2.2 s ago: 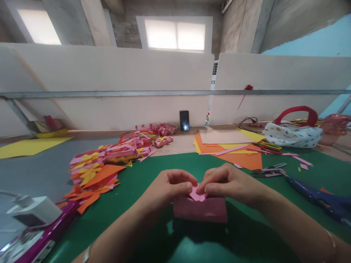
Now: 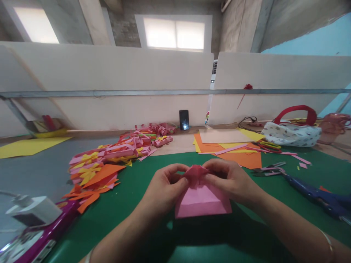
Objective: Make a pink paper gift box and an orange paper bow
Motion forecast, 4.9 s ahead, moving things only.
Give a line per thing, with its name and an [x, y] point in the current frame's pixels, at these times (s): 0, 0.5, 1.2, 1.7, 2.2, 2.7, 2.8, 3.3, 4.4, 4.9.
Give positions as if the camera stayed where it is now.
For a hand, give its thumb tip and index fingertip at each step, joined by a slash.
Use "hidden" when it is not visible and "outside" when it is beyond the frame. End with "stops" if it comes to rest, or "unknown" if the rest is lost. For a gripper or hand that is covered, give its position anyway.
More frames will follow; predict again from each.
pink folded paper box: [202, 196] [203, 198] [201, 190] [201, 190] [199, 190] [201, 195] [200, 195] [198, 182] [192, 177] [194, 172]
left hand: [197, 178]/[194, 175] [194, 182]/[195, 180] [199, 178]/[195, 167] [200, 180]/[197, 173] [194, 176]/[194, 174] [198, 181]/[202, 182] [196, 180]/[198, 180] [197, 178]/[192, 166] [193, 188]/[191, 174] [188, 177]/[196, 173]
right hand: [202, 177]/[198, 177] [210, 180]/[199, 180] [202, 174]/[202, 176] [202, 170]/[204, 176] [204, 172]/[203, 178] [200, 181]/[204, 187] [202, 181]/[203, 186] [206, 169]/[206, 176] [206, 177]/[195, 171] [203, 174]/[198, 171]

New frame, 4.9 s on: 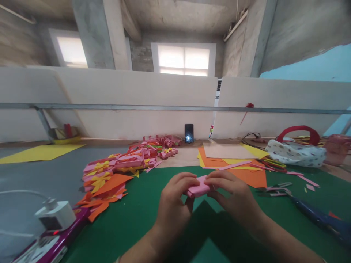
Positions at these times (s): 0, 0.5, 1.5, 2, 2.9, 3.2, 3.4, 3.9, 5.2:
pink folded paper box: [200, 187] [202, 187] [202, 192] [204, 191] [196, 186] [195, 185] [194, 184] [197, 185] [203, 200]
left hand: [194, 192]/[201, 187] [208, 201]/[206, 184] [198, 199]/[199, 178] [197, 193]/[197, 184] [203, 202]/[185, 172] [201, 198]/[184, 172] [200, 198]/[183, 172] [202, 200]/[185, 170] [205, 196]/[199, 192]
right hand: [208, 189]/[204, 186] [213, 184]/[208, 177] [211, 188]/[206, 186] [209, 181]/[203, 181] [211, 200]/[206, 195] [210, 197]/[205, 192] [210, 199]/[205, 193] [211, 196]/[212, 198] [200, 210]/[197, 205]

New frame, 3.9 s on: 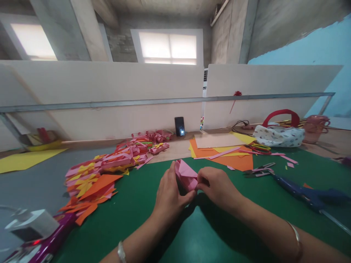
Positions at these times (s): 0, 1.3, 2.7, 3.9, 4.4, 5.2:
pink folded paper box: [186, 176] [191, 189] [189, 188] [188, 191] [173, 183] [162, 187]
folded pink paper strip: [247, 152] [247, 152] [247, 152] [245, 147] [227, 145] [212, 209]
left hand: [193, 189]/[175, 163] [192, 185]/[188, 182] [193, 199]/[192, 174] [182, 202]/[192, 179] [177, 175]/[180, 167] [196, 200]/[198, 195]
right hand: [200, 184]/[201, 186] [188, 199]/[185, 194] [196, 200]/[194, 202] [241, 149]/[241, 146] [223, 145]/[225, 150] outside/[312, 185]

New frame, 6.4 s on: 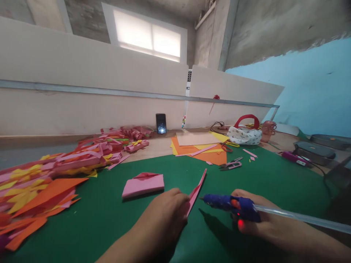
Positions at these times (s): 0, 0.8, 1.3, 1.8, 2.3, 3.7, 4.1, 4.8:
folded pink paper strip: [195, 194] [195, 194] [195, 195] [195, 195] [194, 195] [187, 206] stops
blue hot glue gun: [233, 206] [224, 184] [226, 173] [226, 173] [219, 207] [220, 189] [212, 206] [207, 217]
left hand: [185, 210]/[190, 213] [187, 208]/[192, 214] [186, 212]/[191, 216] [184, 216]/[192, 215] [187, 210]/[190, 219] [173, 242]/[193, 215] [173, 242]/[192, 220] [172, 244]/[188, 225]
right hand: [235, 223]/[239, 220] [225, 199]/[225, 197] [226, 185]/[230, 189] [225, 185]/[230, 188] [223, 226]/[224, 217] [223, 207]/[224, 204] [220, 230]/[214, 223] [219, 243]/[214, 232]

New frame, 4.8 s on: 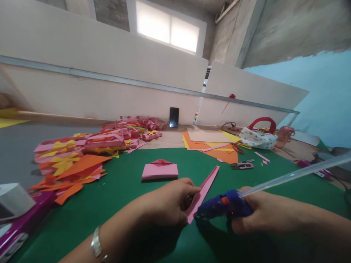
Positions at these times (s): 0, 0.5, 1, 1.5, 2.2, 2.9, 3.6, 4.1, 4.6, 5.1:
folded pink paper strip: [202, 194] [202, 194] [202, 194] [202, 194] [211, 199] [219, 205] [223, 202] [223, 200] [219, 201] [218, 189]
blue hot glue gun: [225, 205] [226, 190] [223, 194] [237, 170] [239, 165] [238, 165] [258, 162] [245, 182] [230, 204] [229, 183]
left hand: [189, 223]/[202, 210] [188, 224]/[204, 206] [188, 224]/[203, 210] [191, 222]/[207, 208] [206, 206]/[215, 187] [214, 211]/[219, 214] [230, 230]/[231, 219] [226, 227]/[230, 215] [224, 227]/[225, 213] [219, 221]/[222, 218]
right hand: [234, 231]/[226, 222] [232, 212]/[228, 208] [231, 217]/[229, 213] [237, 182]/[244, 184] [237, 176]/[247, 180] [236, 177]/[246, 181] [250, 174]/[250, 174] [253, 197]/[239, 179] [245, 211]/[229, 199] [241, 185]/[229, 179]

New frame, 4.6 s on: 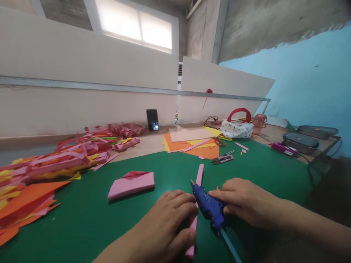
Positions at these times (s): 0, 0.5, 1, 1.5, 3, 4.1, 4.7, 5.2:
folded pink paper strip: [195, 206] [194, 192] [193, 197] [193, 195] [186, 200] [174, 182] [173, 183] [177, 187]
blue hot glue gun: [210, 205] [208, 182] [200, 184] [209, 169] [209, 169] [198, 142] [194, 131] [193, 143]
left hand: [199, 237]/[202, 218] [194, 229]/[199, 224] [191, 247]/[200, 214] [187, 253]/[204, 223] outside [158, 191]/[167, 181] [158, 183]/[165, 177] [186, 197]/[183, 178]
right hand: [223, 208]/[208, 199] [218, 182]/[207, 177] [211, 184]/[201, 178] [217, 169]/[209, 166] [217, 172]/[209, 167] [200, 145]/[200, 141] [197, 133]/[196, 130] [178, 164]/[184, 160]

